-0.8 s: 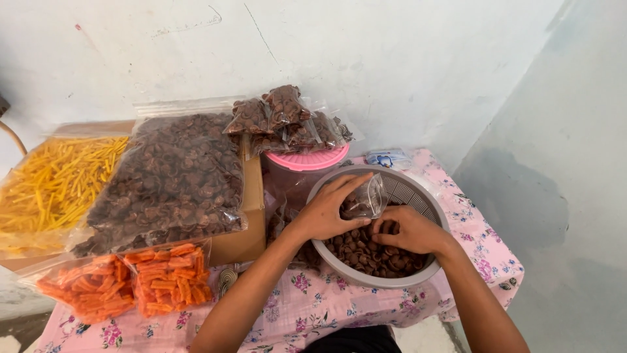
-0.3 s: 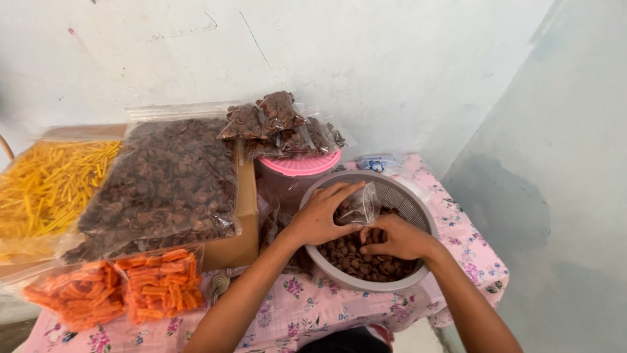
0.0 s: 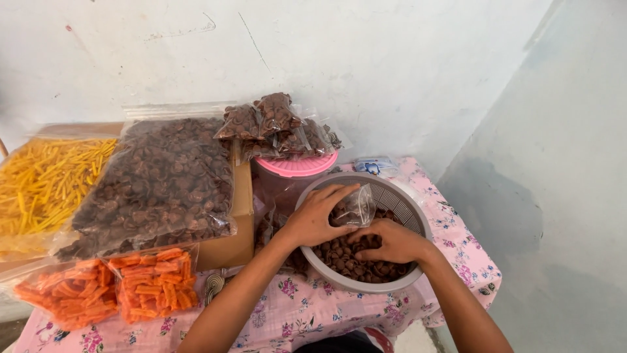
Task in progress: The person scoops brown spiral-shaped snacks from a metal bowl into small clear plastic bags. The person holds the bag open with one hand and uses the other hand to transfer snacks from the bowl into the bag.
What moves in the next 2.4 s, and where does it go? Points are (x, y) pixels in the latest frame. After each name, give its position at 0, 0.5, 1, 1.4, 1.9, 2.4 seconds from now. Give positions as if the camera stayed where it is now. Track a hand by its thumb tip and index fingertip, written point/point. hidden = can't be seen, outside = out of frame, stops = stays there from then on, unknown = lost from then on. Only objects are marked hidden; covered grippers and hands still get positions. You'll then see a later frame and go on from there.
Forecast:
handful of brown snacks: hidden (385, 216) (398, 202) (397, 203) (396, 208) (394, 209)
right hand: (353, 257)/(350, 246) (365, 220)/(360, 211) (383, 200)/(383, 189) (383, 201)/(384, 186) (379, 205)/(379, 195) (373, 213)/(375, 199)

